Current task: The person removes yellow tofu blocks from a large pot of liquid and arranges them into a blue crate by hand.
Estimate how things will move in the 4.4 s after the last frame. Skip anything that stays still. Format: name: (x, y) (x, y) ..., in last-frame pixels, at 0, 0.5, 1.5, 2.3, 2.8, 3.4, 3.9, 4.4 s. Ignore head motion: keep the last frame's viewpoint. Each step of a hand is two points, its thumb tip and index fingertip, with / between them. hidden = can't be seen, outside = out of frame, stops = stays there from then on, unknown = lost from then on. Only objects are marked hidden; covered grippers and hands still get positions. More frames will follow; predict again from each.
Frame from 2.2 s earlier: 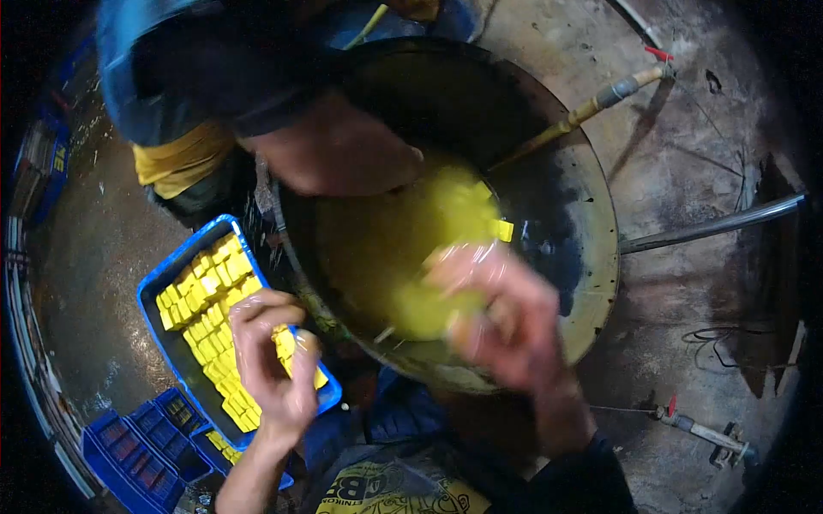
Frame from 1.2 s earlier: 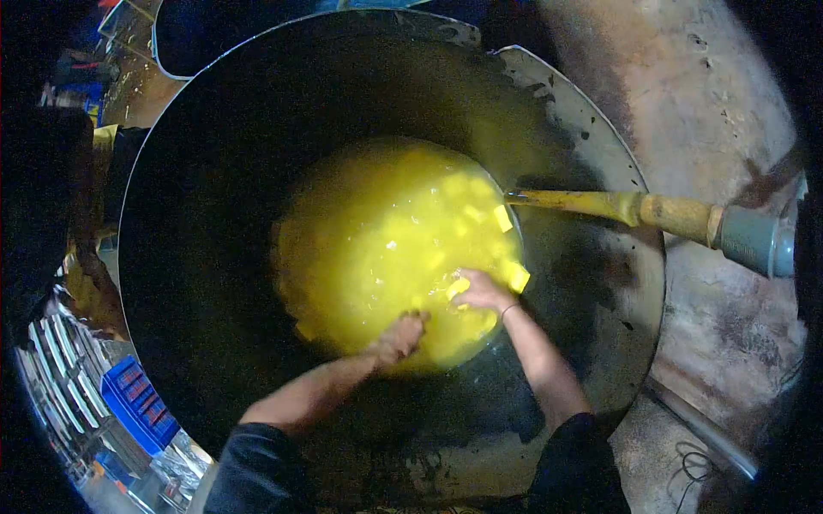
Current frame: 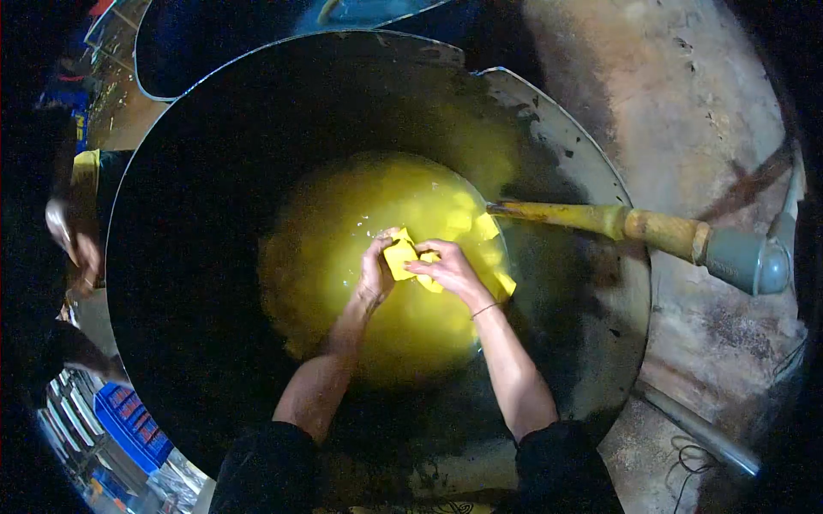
bunch of yellow tofu blocks: (404, 258) (393, 275) (270, 513) (158, 449) (177, 411) (193, 392) hidden hidden
left hand: (389, 240)/(400, 231) (375, 266)/(391, 255) (180, 490)/(225, 436) (153, 431)/(151, 399) (163, 405)/(184, 387) (211, 406)/(192, 396) outside (386, 346)/(391, 340)
right hand: (409, 270)/(414, 262) (424, 238)/(434, 211) (404, 331)/(401, 317) (158, 484)/(149, 460) (159, 419)/(164, 409) (177, 386)/(188, 377) (373, 455)/(373, 425) (450, 325)/(451, 319)

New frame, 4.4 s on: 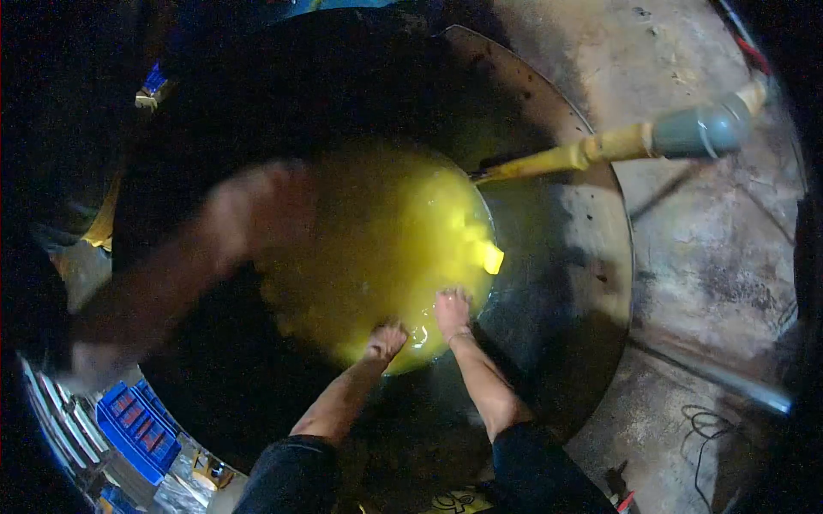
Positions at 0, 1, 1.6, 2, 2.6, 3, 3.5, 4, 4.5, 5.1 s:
bunch of yellow tofu blocks: hidden (455, 231) (398, 231) (393, 231) (397, 234) (385, 233) (378, 231) (399, 212) (335, 235) (415, 256)
left hand: (381, 327)/(386, 320) (417, 284)/(419, 291) (362, 224)/(376, 219) (354, 226)/(369, 219) (361, 224)/(354, 226) (369, 220)/(378, 211) (373, 222)/(382, 209) (380, 187)/(398, 179) (269, 204)/(328, 156) (361, 217)/(410, 189)
right hand: (443, 300)/(444, 294) (448, 221)/(456, 216) (409, 238)/(409, 228) (415, 238)/(414, 229) (404, 238)/(401, 225) (394, 227)/(397, 215) (471, 237)/(462, 224) (449, 262)/(453, 258) (434, 278)/(434, 265) (437, 286)/(449, 246)

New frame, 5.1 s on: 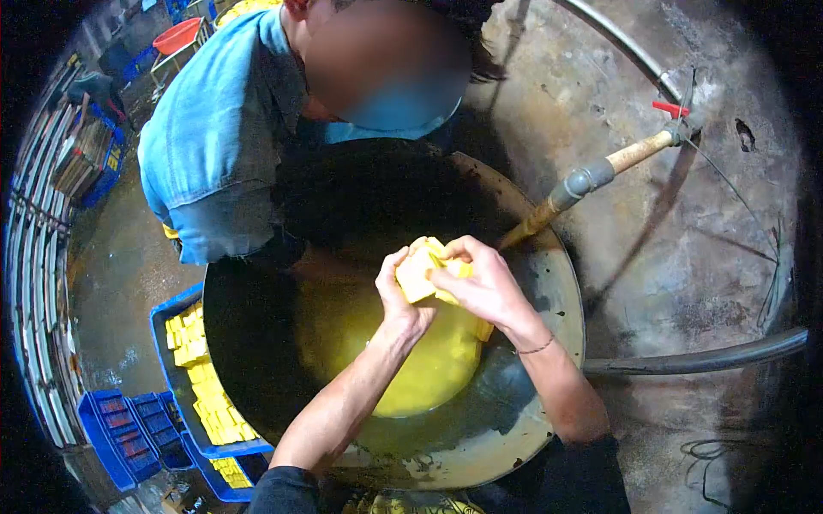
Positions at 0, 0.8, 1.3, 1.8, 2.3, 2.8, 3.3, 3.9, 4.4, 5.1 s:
bunch of yellow tofu blocks: (427, 270) (394, 260) (211, 392) (187, 420) (193, 393) (192, 385) hidden hidden hidden hidden
left hand: (400, 251)/(426, 241) (360, 243)/(386, 222) (256, 367)/(225, 341) (192, 401)/(191, 379) (180, 392)/(194, 387) (201, 413)/(187, 402) (191, 403)/(182, 391) (429, 372)/(433, 365) (434, 364)/(432, 363) (414, 314)/(415, 312)
right hand: (437, 276)/(444, 261) (422, 319)/(423, 313) (366, 348)/(365, 342) (193, 462)/(179, 427) (180, 392)/(188, 390) (179, 379)/(198, 370) (211, 428)/(212, 394) (451, 367)/(454, 358) (456, 366)/(457, 364) (445, 313)/(447, 305)

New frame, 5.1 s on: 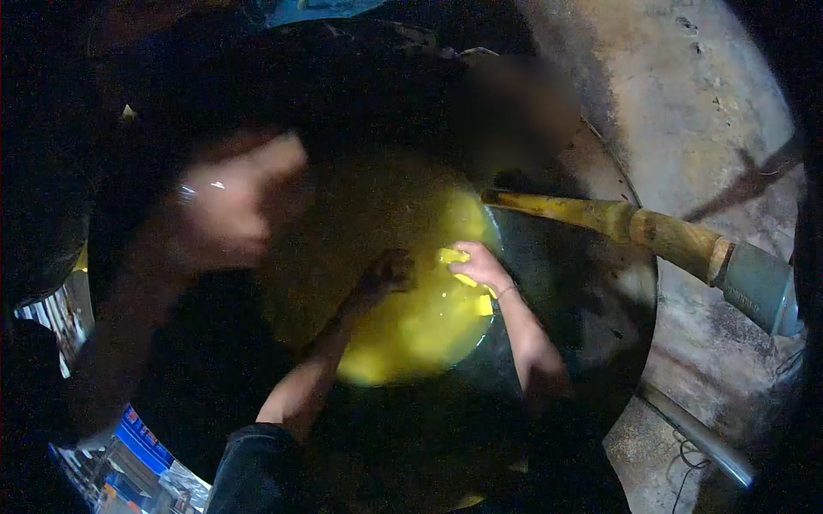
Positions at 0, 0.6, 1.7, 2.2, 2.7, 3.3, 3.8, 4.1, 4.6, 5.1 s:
bunch of yellow tofu blocks: (457, 263) (411, 265) (373, 256) (391, 262) (394, 253) (137, 442) (152, 481) (179, 458) (197, 451) (159, 403)
left hand: (406, 271)/(409, 263) (391, 254)/(402, 246) (356, 245)/(368, 235) (366, 241)/(385, 232) (367, 237)/(395, 221) (112, 414)/(110, 364) (144, 495)/(129, 462) (168, 465)/(160, 440) (181, 430)/(193, 426) (183, 391)/(175, 378)
right hand: (449, 267)/(452, 252) (398, 276)/(405, 251) (449, 289)/(456, 267) (388, 263)/(397, 248) (451, 292)/(464, 262) (418, 291)/(415, 277) (251, 453)/(227, 416) outside (187, 460)/(189, 436) (152, 397)/(157, 388)

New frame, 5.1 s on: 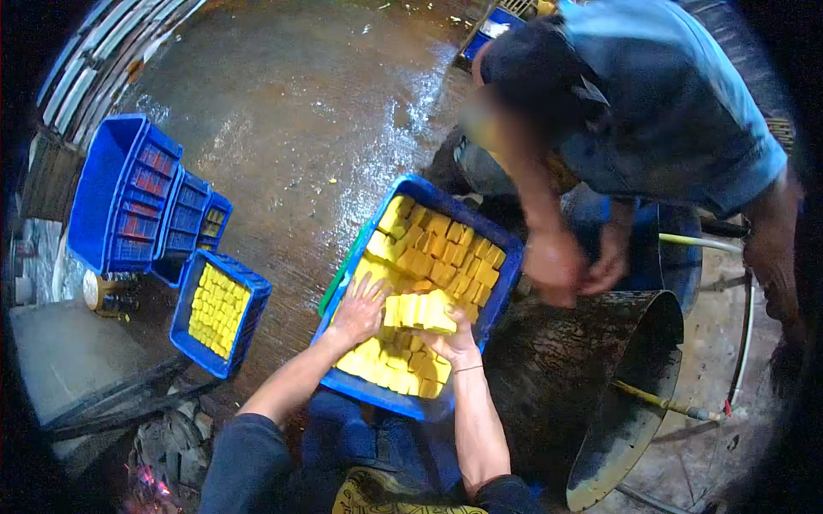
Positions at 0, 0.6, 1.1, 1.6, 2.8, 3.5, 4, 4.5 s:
bunch of yellow tofu blocks: (420, 312) (477, 340) hidden hidden hidden hidden hidden hidden
left hand: (378, 309)/(382, 290) (390, 298)/(375, 270) (576, 373)/(579, 345) (617, 398)/(619, 366) (606, 395)/(617, 367) stops
right hand: (449, 308)/(422, 296) (542, 351)/(541, 318) (619, 510)/(632, 488) (618, 484)/(649, 452) (637, 479)/(672, 455) (637, 476)/(668, 454) (650, 481)/(678, 445) (601, 469)/(613, 443)

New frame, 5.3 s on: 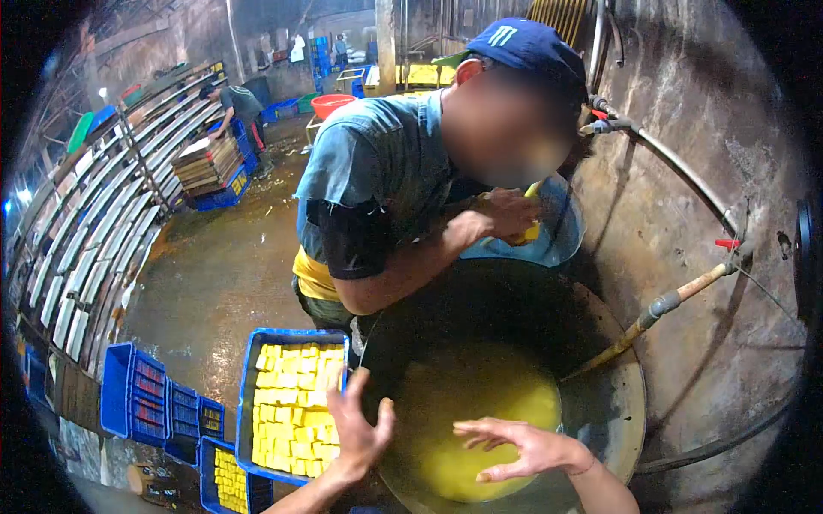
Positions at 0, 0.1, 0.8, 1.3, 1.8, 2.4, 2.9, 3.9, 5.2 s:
bunch of yellow tofu blocks: hidden hidden hidden hidden hidden hidden (469, 420) (482, 387) (260, 429)
bunch of yellow tofu blocks: hidden hidden hidden hidden hidden hidden (521, 472) (546, 438) (309, 437)
left hand: (393, 407)/(369, 376) (446, 437)/(448, 406) (461, 452)/(457, 450) (459, 454)/(453, 449) (463, 443)/(457, 435) (463, 440)/(459, 433) (471, 430)/(469, 425) (491, 376)/(497, 390) (264, 433)/(257, 430)
right hand: (484, 478)/(465, 415) (491, 457)/(488, 419) (513, 451)/(526, 446) (509, 456)/(504, 456) (502, 426)/(499, 426) (506, 421)/(504, 423) (514, 446)/(508, 455) (547, 442)/(529, 427) (306, 439)/(311, 428)

